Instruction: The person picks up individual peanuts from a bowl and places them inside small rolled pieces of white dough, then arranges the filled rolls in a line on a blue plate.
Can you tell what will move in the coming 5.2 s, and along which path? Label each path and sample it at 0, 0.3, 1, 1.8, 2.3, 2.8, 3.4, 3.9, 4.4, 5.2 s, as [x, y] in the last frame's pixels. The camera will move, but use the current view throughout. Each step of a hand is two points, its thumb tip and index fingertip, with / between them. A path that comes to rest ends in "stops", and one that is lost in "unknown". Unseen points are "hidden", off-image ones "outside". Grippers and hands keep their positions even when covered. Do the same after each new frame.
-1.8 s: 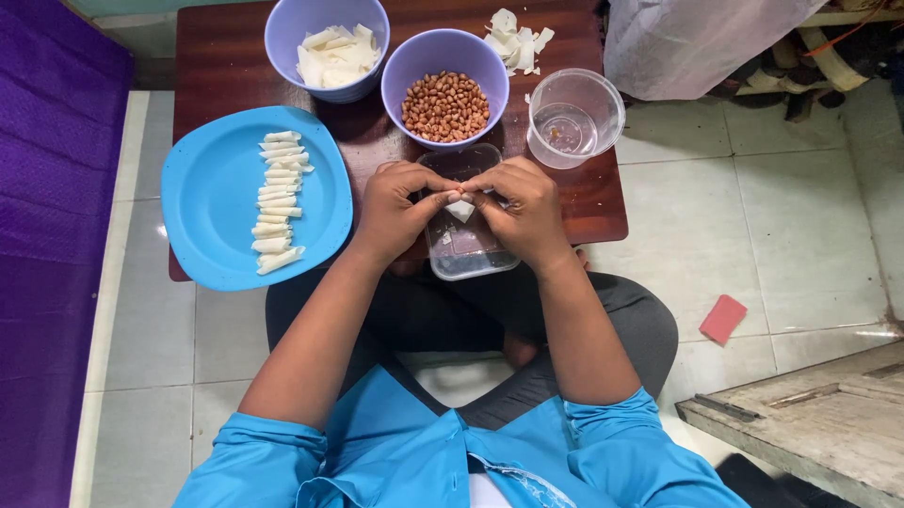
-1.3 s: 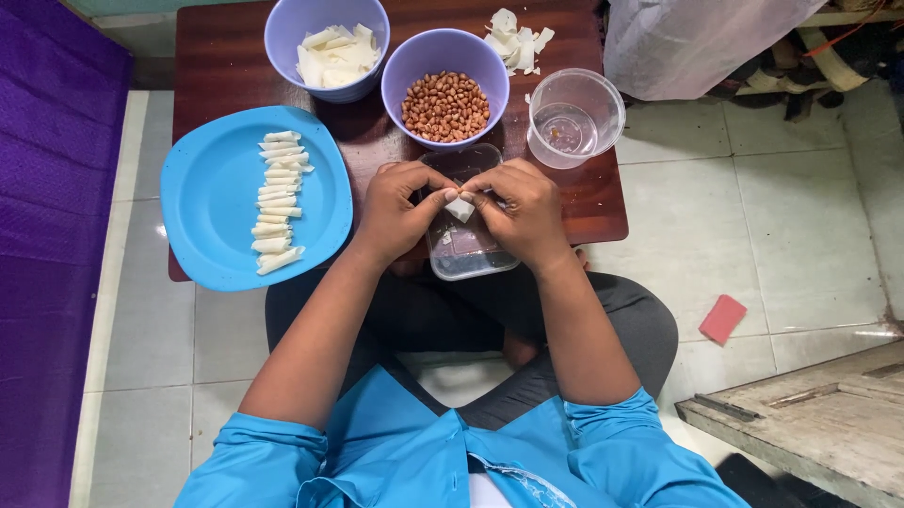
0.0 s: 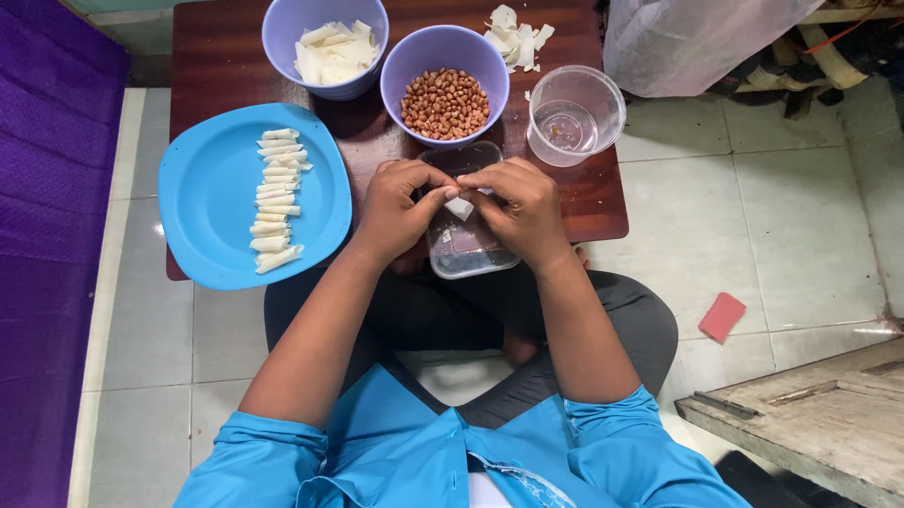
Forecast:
right hand: [464, 190]/[462, 185] [464, 189]/[463, 187] [466, 190]/[464, 189] [465, 191]/[470, 195] [459, 196]/[462, 193] [465, 192]/[470, 194] [477, 197]/[479, 207] [472, 196]/[476, 206] [464, 196]/[466, 194] [464, 197]/[465, 201]

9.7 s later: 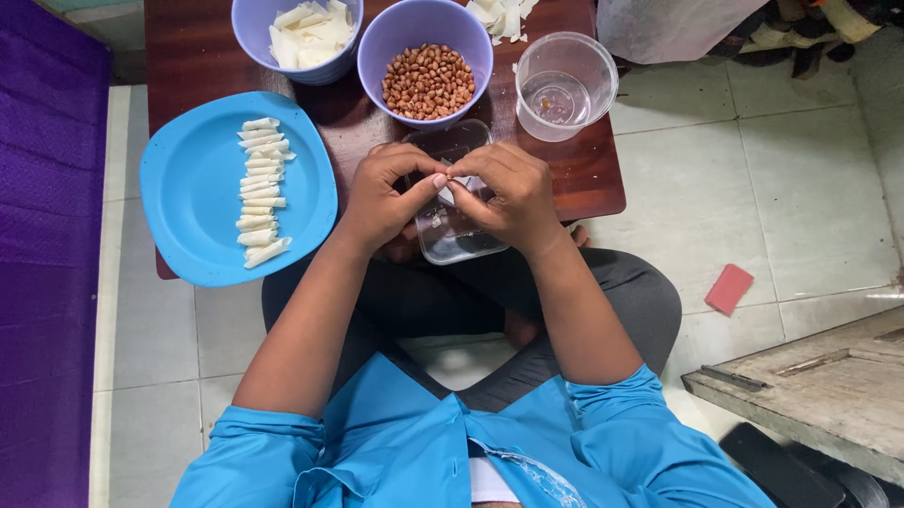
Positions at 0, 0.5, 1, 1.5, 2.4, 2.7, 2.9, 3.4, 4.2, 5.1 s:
small white dough square: [448, 193] [448, 193] [448, 193] [448, 193] [448, 193] [448, 193] [448, 193] [448, 193] [448, 193] [431, 184]
reddish-brown peanut: [448, 176] [448, 178] [449, 187] [448, 185] [446, 181] [446, 182] [444, 182] [445, 183] [444, 185] [475, 162]
left hand: [448, 180]/[448, 175] [447, 181]/[447, 178] [449, 187]/[445, 188] [448, 187]/[446, 185] [446, 181]/[442, 182] [443, 184]/[441, 183] [441, 185]/[440, 184] [442, 186]/[439, 185] [441, 185]/[438, 187] [426, 169]/[426, 163]
right hand: [449, 178]/[451, 175] [447, 181]/[450, 178] [449, 186]/[449, 186] [447, 184]/[451, 187] [449, 184]/[447, 181] [450, 184]/[449, 179] [449, 184]/[448, 179] [448, 183]/[447, 179] [446, 186]/[446, 184] [474, 162]/[476, 158]

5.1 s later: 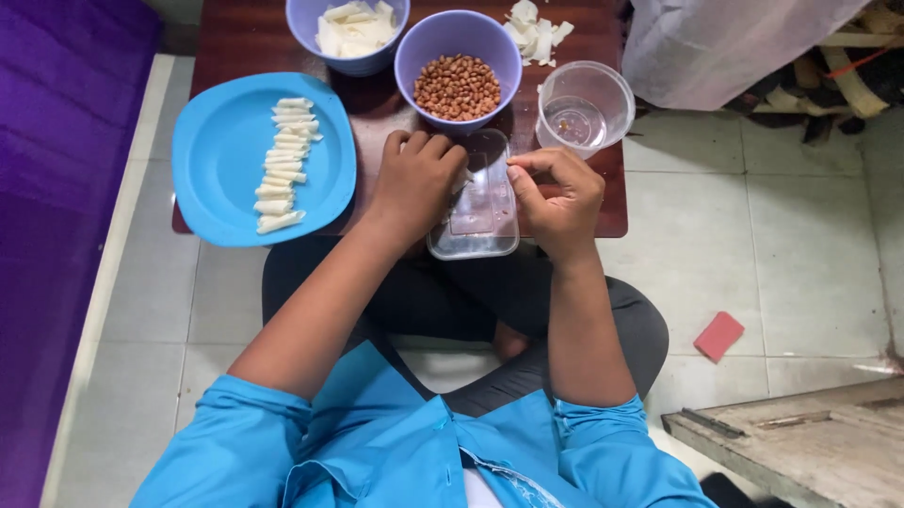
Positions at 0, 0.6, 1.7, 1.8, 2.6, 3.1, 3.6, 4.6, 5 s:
small white dough square: [465, 179] [352, 286] [296, 320] [299, 318] [296, 325] [295, 328] [299, 325] stops
reddish-brown peanut: [508, 165] [342, 274] [309, 311] [310, 307] [302, 306] [306, 303] [309, 305] hidden hidden
left hand: [456, 169]/[457, 163] [353, 291]/[337, 258] [307, 311]/[285, 287] [307, 310]/[284, 288] [303, 309]/[292, 295] [311, 309]/[301, 291] [306, 311]/[305, 303] stops
right hand: [508, 165]/[511, 162] [343, 273]/[346, 270] [310, 307]/[312, 303] [314, 302]/[314, 300] [306, 306]/[308, 300] [301, 306]/[303, 305] [307, 306]/[312, 301] [314, 301]/[313, 295] [314, 305]/[306, 294]

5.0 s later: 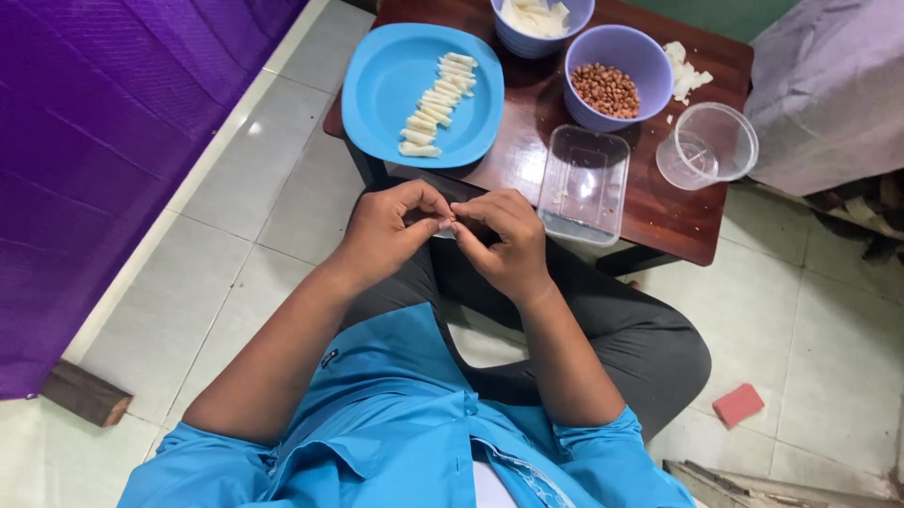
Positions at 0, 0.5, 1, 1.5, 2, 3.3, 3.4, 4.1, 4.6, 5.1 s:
small white dough square: [445, 230] [493, 212] [596, 202] [603, 197] [593, 197] stops
left hand: [444, 226]/[449, 218] [487, 208]/[487, 196] [584, 202]/[591, 186] [594, 195]/[599, 181] [595, 185]/[591, 180] [591, 201]/[589, 182] [591, 202]/[590, 182] [583, 204]/[585, 186] [584, 195]/[595, 181] [583, 194]/[590, 178]
right hand: [452, 220]/[454, 206] [505, 200]/[505, 193] [615, 185]/[620, 184] [618, 184]/[624, 183] [608, 186]/[614, 184] [601, 191]/[608, 187] [599, 190]/[609, 184] [596, 193]/[602, 184] [605, 193]/[609, 176] [601, 194]/[606, 173]

